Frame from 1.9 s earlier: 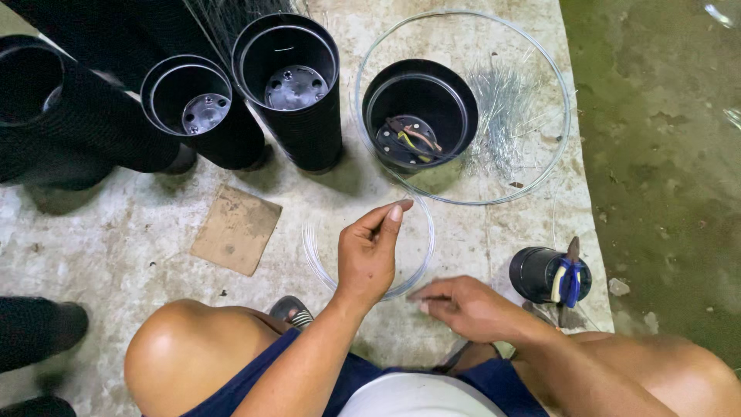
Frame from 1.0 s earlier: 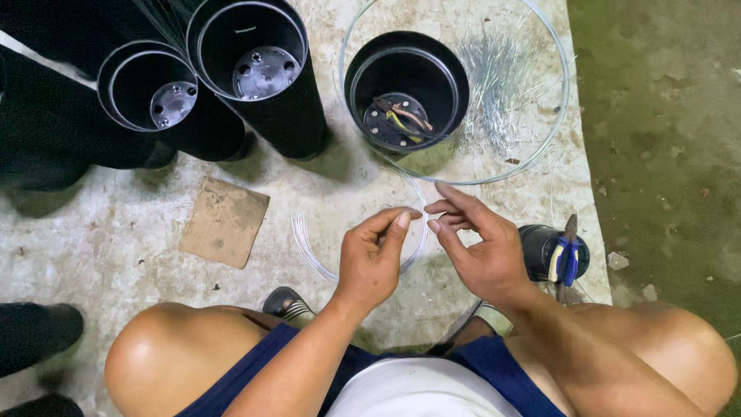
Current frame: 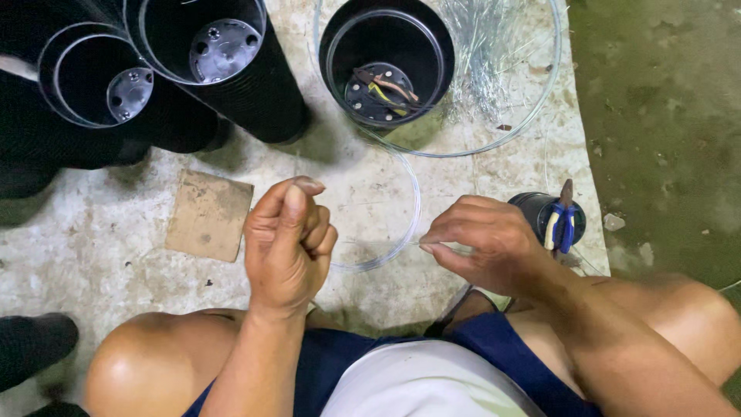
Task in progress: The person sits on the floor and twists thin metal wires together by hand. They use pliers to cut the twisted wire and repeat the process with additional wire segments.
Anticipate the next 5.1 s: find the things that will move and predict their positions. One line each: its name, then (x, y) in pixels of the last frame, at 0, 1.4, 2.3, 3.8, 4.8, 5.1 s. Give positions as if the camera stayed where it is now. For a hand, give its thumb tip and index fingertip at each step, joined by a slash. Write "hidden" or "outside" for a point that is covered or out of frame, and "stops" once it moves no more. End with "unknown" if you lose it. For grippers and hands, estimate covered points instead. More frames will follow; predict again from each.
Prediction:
twisted pair of thin metal wires: (365, 240) (401, 177) (417, 232) (416, 232) (416, 247) (412, 233)
left hand: (294, 198)/(316, 195) (313, 192)/(273, 166) (415, 230)/(418, 226) (414, 229)/(416, 225) (417, 243)/(417, 262) (417, 248)/(414, 252)
right hand: (426, 246)/(427, 243) (455, 210)/(453, 209) (427, 236)/(421, 235) (433, 234)/(430, 235) (430, 266)/(428, 253) (439, 248)/(429, 245)

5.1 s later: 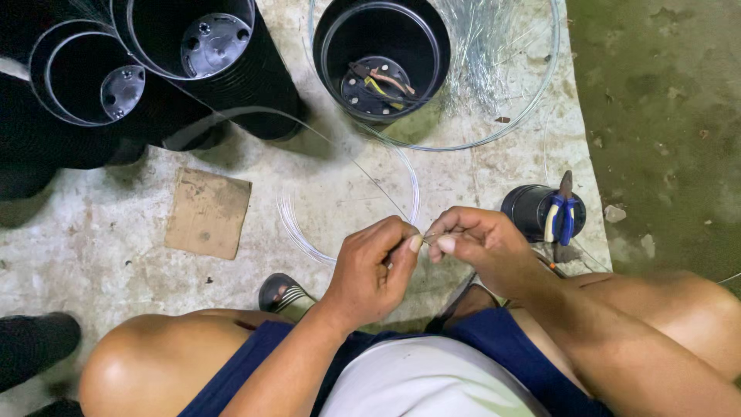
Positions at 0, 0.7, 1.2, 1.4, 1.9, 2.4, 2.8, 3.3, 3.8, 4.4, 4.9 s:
twisted pair of thin metal wires: (411, 229) (421, 247) (414, 231) (417, 236) (417, 231) (422, 260) (423, 240) (426, 229) (426, 235) (426, 233) (389, 198)
left hand: (416, 244)/(413, 248) (422, 253)/(421, 269) (424, 253)/(421, 249) (424, 256)/(423, 245) (420, 250)/(416, 254) (421, 263)/(421, 278) (417, 251)/(418, 217) (423, 244)/(424, 228) (427, 241)/(433, 233) (428, 241)/(436, 235) (401, 207)/(403, 184)
right hand: (439, 244)/(428, 241) (438, 275)/(435, 259) (442, 242)/(440, 245) (443, 243)/(440, 247) (437, 248)/(439, 245) (438, 278)/(437, 270) (442, 250)/(441, 240) (446, 227)/(446, 226) (461, 212)/(453, 216) (457, 216)/(448, 219) (456, 152)/(454, 146)

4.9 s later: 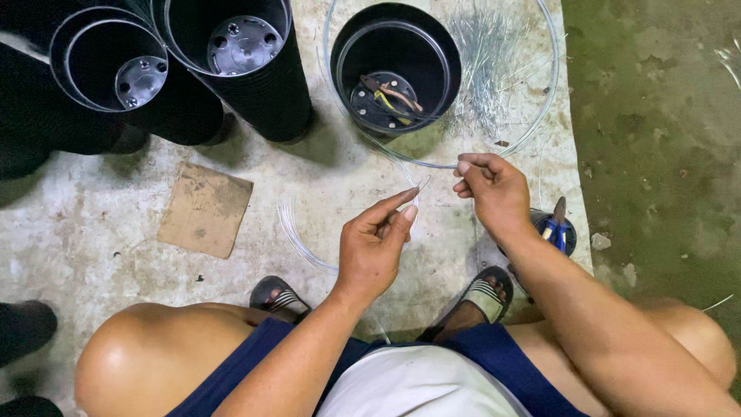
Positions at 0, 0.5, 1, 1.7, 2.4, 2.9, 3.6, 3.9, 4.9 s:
twisted pair of thin metal wires: (403, 205) (402, 206) (405, 206) (401, 204) (380, 194) (372, 193) (402, 205) (404, 213) (403, 228)
single thin metal wire: hidden hidden (449, 116) (444, 121) (521, 115) (438, 234) (415, 199) (417, 203) (414, 222)
left hand: (415, 214)/(417, 193) (410, 215)/(417, 195) (412, 215)/(418, 196) (410, 212)/(416, 193) (394, 198)/(398, 179) (385, 193)/(390, 175) (404, 211)/(414, 198) (411, 221)/(415, 202) (406, 232)/(406, 227)
right hand: (464, 166)/(461, 161) (454, 123)/(458, 106) (468, 120)/(466, 120) (451, 125)/(451, 121) (566, 41)/(589, 23) (498, 173)/(506, 148) (439, 191)/(434, 185) (442, 190)/(442, 186) (448, 207)/(432, 211)

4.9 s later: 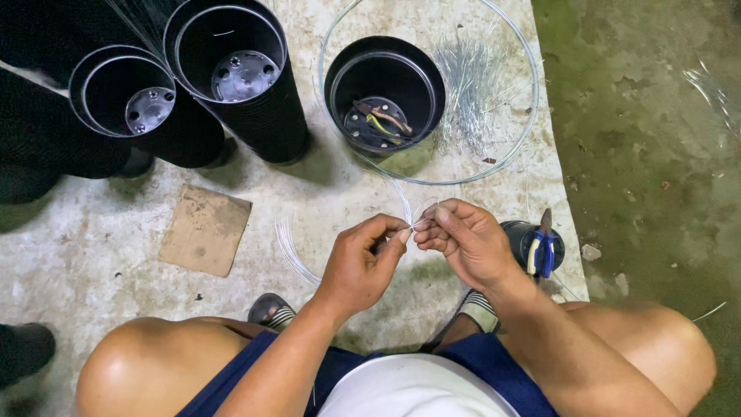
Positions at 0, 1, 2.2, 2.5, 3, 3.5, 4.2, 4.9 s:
twisted pair of thin metal wires: (403, 233) (403, 225) (403, 233) (403, 233) (401, 230) (403, 233) (417, 248) (413, 240)
single thin metal wire: (413, 227) (412, 219) (413, 228) (412, 229) (410, 228) (410, 234) (423, 244) (420, 238)
left hand: (405, 236)/(406, 232) (404, 232)/(405, 220) (407, 238)/(405, 231) (405, 237)/(406, 235) (398, 232)/(403, 233) (405, 235)/(402, 228) (419, 257)/(420, 252) (414, 248)/(415, 240)
right hand: (445, 212)/(430, 216) (432, 214)/(428, 210) (428, 222)/(421, 220) (426, 223)/(420, 224) (419, 234)/(420, 227) (420, 245)/(418, 234) (436, 242)/(433, 235) (430, 244)/(424, 243)

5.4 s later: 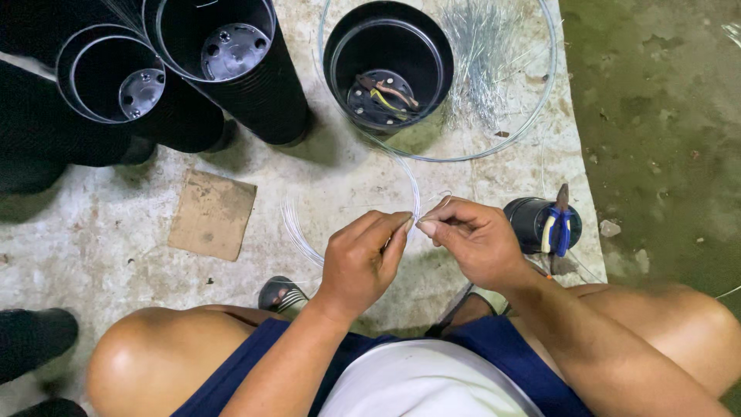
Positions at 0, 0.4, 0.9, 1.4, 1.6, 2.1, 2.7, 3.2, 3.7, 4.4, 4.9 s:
twisted pair of thin metal wires: (408, 225) (407, 228) (411, 233) (430, 259) (428, 256) (409, 228) (411, 232) (415, 242) (421, 264) (412, 237) (414, 240)
single thin metal wire: (415, 222) (414, 227) (417, 230) (438, 257) (435, 254) (414, 229) (417, 232) (419, 241) (428, 265) (417, 236) (421, 237)
left hand: (405, 231)/(409, 216) (404, 234)/(408, 220) (413, 241)/(409, 239) (429, 269)/(433, 260) (424, 268)/(428, 258) (407, 232)/(407, 219) (410, 237)/(409, 228) (412, 254)/(410, 248) (420, 273)/(424, 263) (406, 254)/(415, 237) (407, 249)/(411, 238)
right hand: (427, 228)/(422, 228) (425, 237)/(419, 234) (435, 244)/(427, 231) (448, 249)/(445, 249) (441, 248)/(442, 250) (425, 237)/(421, 238) (429, 238)/(430, 232) (433, 244)/(432, 235) (432, 255)/(432, 260) (430, 245)/(423, 245) (458, 261)/(452, 228)

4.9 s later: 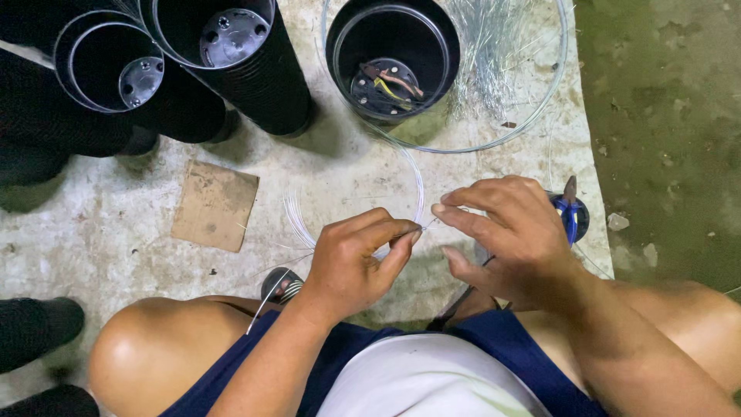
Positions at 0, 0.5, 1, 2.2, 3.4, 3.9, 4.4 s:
twisted pair of thin metal wires: (416, 232) (419, 240) (429, 249) (421, 235) (433, 246) (433, 248) (414, 152)
single thin metal wire: (423, 228) (424, 239) (435, 249) (426, 235) (437, 246) (438, 249) (418, 155)
left hand: (409, 241)/(412, 229) (416, 248)/(417, 240) (426, 264)/(429, 251) (412, 256)/(420, 236) (419, 264)/(431, 242) (430, 254)/(426, 250) (440, 238)/(434, 216)
right hand: (460, 252)/(454, 219) (442, 249)/(435, 235) (446, 245)/(444, 253) (438, 243)/(439, 233) (445, 254)/(443, 254) (451, 253)/(449, 244) (456, 207)/(448, 208)

